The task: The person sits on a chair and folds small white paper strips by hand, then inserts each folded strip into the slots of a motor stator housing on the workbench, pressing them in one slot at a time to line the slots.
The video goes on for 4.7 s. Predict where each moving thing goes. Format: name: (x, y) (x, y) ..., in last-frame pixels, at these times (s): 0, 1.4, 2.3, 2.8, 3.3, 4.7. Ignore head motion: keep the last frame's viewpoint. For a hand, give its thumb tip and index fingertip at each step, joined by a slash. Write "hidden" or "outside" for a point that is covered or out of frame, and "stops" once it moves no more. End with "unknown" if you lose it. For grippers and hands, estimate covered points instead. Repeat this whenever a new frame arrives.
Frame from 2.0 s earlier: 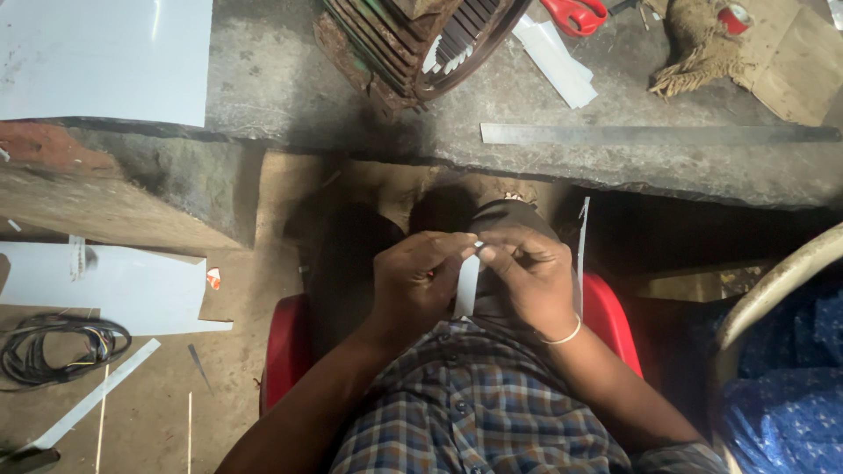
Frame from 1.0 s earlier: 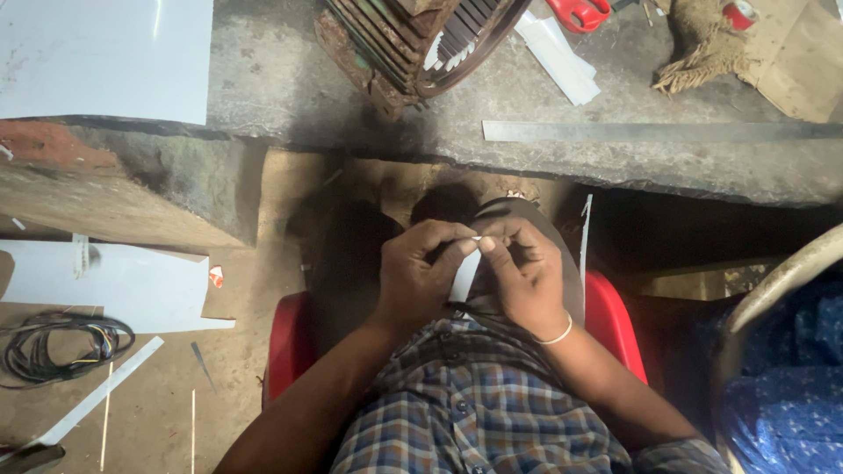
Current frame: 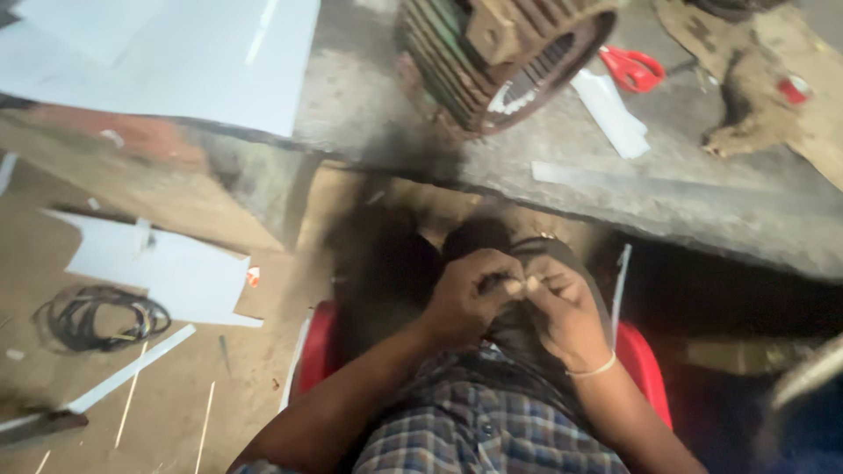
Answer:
white paper strip: hidden (516, 309) (510, 313) (508, 296) (507, 301) (515, 169)
steel ruler: (698, 192) (698, 192) (698, 192) (698, 192) (698, 192) (725, 168)
left hand: (515, 284)/(517, 278) (521, 281)/(517, 267) (515, 276)/(514, 269) (516, 279)/(514, 271) (515, 287)/(513, 284) (533, 207)/(548, 176)
right hand: (530, 285)/(526, 286) (546, 269)/(549, 268) (525, 280)/(525, 276) (525, 275)/(526, 275) (522, 287)/(524, 287) (564, 171)/(550, 144)

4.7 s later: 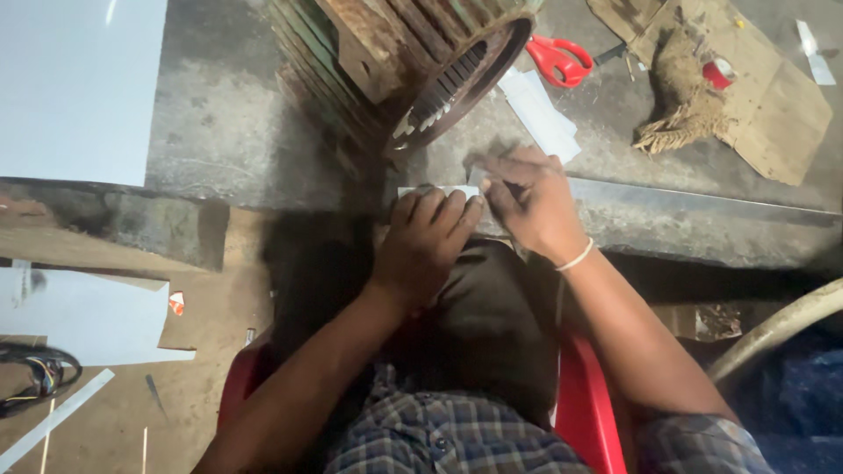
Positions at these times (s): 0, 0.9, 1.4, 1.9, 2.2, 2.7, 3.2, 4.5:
white paper strip: (439, 194) (460, 195) (441, 197) (445, 195) (443, 194) (443, 197) hidden (445, 305)
steel ruler: (659, 198) (684, 201) (679, 200) (668, 190) (660, 190) (663, 183) (653, 186) (653, 186)
left hand: (462, 235)/(476, 199) (471, 251)/(479, 223) (481, 242)/(480, 203) (481, 236)/(483, 197) (473, 232)/(481, 195) (466, 232)/(476, 201) (448, 273)/(456, 254) (443, 307)/(439, 293)
right hand: (493, 189)/(476, 160) (513, 182)/(511, 167) (510, 182)/(510, 165) (497, 189)/(495, 172) (491, 188)/(489, 166) (492, 197)/(483, 175) (502, 215)/(501, 203) (441, 309)/(441, 296)

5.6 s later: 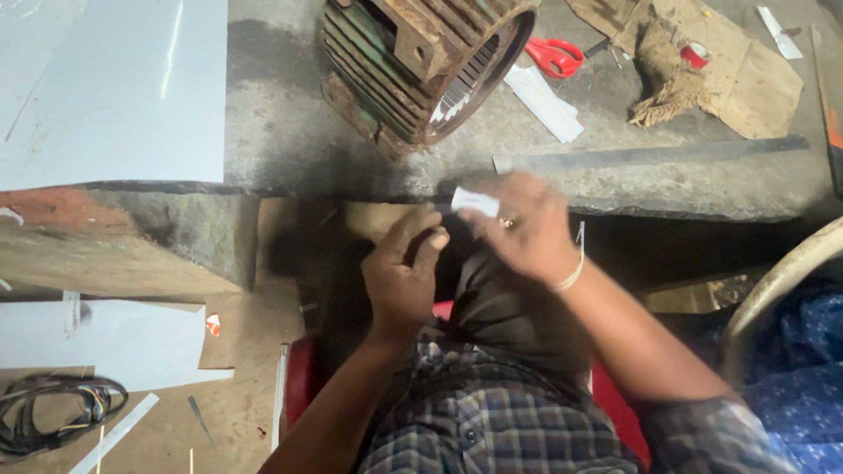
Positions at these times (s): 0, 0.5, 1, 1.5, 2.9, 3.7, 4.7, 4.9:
white paper strip: (476, 203) (477, 88) (471, 89) (466, 85) (472, 82) (477, 88) (469, 83) (467, 81)
left hand: (439, 236)/(433, 217) (442, 241)/(444, 224) (438, 241)/(445, 226) (437, 243)/(446, 231) (440, 249)/(444, 237) (439, 252)/(442, 240) (444, 273)/(446, 255) (438, 266)/(443, 253)
right hand: (467, 213)/(474, 190) (484, 99)/(495, 89) (479, 89)/(490, 86) (484, 94)/(481, 90) (482, 103)/(487, 92) (490, 96)/(516, 76) (481, 87)/(507, 64) (479, 88)/(493, 56)

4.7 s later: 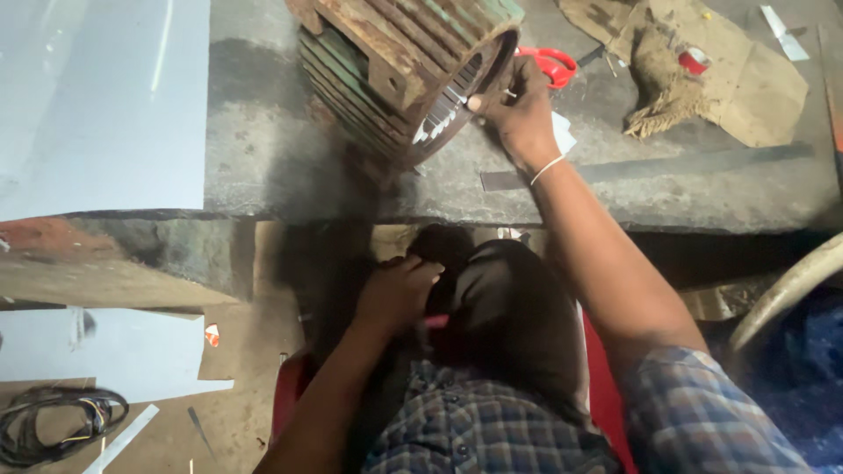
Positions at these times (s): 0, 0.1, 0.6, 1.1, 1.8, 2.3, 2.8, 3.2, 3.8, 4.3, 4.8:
white paper strip: hidden hidden hidden hidden hidden (530, 119) (505, 246) (470, 333) (480, 340) (475, 348) (470, 341)
left hand: (435, 290)/(438, 271) (429, 283)/(434, 269) (382, 254)/(384, 238) (271, 16)/(288, 41) outside (411, 276)/(406, 261) (444, 293)/(442, 270) (459, 307)/(458, 291) (468, 313)/(467, 300) (469, 318)/(468, 308) (474, 320)/(467, 309)
right hand: (469, 102)/(495, 78) (468, 102)/(481, 70) (464, 107)/(486, 81) (465, 104)/(494, 86) (478, 108)/(499, 90) (532, 129)/(550, 105) (519, 225)/(532, 222) (471, 303)/(473, 288) (479, 310)/(477, 298) (483, 311)/(477, 305) (482, 306)/(481, 306)

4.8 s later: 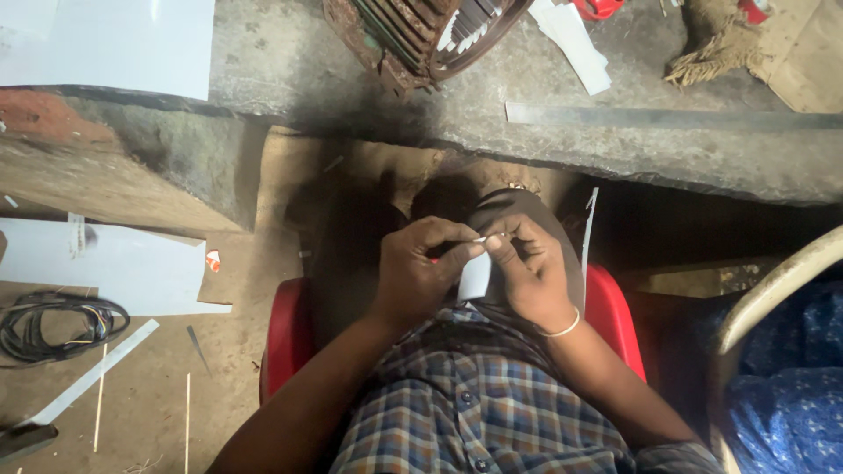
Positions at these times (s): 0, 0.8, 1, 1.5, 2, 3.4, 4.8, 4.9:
white paper strip: (474, 271) (469, 277) (466, 284) (475, 275) (468, 226) (478, 275) (466, 277) (467, 280)
left hand: (481, 247)/(475, 237) (472, 256)/(475, 257) (470, 256)/(471, 257) (470, 264)/(471, 262) (431, 228)/(433, 227) (474, 246)/(476, 235) (472, 252)/(473, 254) (472, 249)/(476, 252)
right hand: (490, 240)/(488, 241) (487, 248)/(483, 250) (487, 254)/(480, 256) (487, 244)/(479, 244) (481, 242)/(487, 217) (487, 247)/(483, 236) (489, 243)/(482, 249) (491, 244)/(482, 248)

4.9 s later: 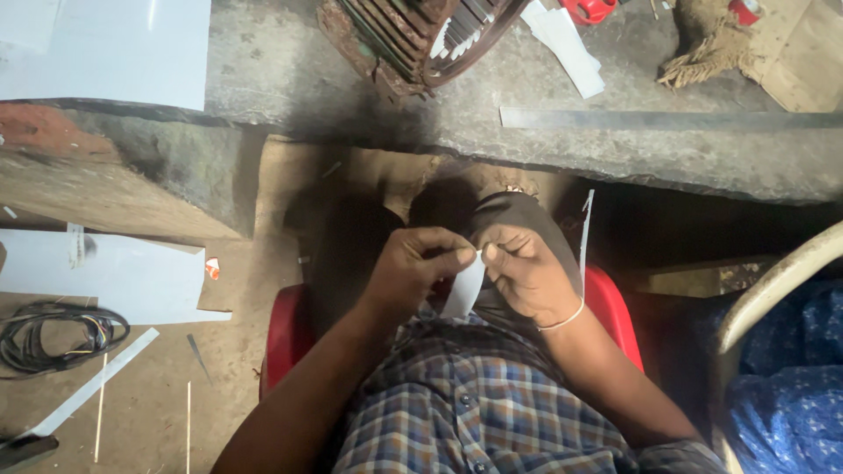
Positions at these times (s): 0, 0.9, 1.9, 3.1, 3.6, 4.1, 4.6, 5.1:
white paper strip: (465, 284) (466, 278) (473, 115) (472, 113) (470, 113) (476, 115) stops
steel ruler: (677, 120) (677, 120) (699, 114) (681, 115) (682, 117) (703, 114) (694, 114) (674, 106)
left hand: (469, 254)/(473, 257) (471, 265)/(471, 260) (501, 164)/(507, 129) (498, 164)/(505, 124) (499, 164)/(496, 134) (493, 161)/(508, 128) (508, 172)/(514, 128) (499, 171)/(510, 131)
right hand: (488, 248)/(479, 253) (484, 260)/(481, 261) (529, 118)/(523, 98) (517, 103)/(520, 86) (530, 138)/(526, 119) (541, 110)/(540, 97) (527, 122)/(524, 105) (518, 106)/(509, 81)

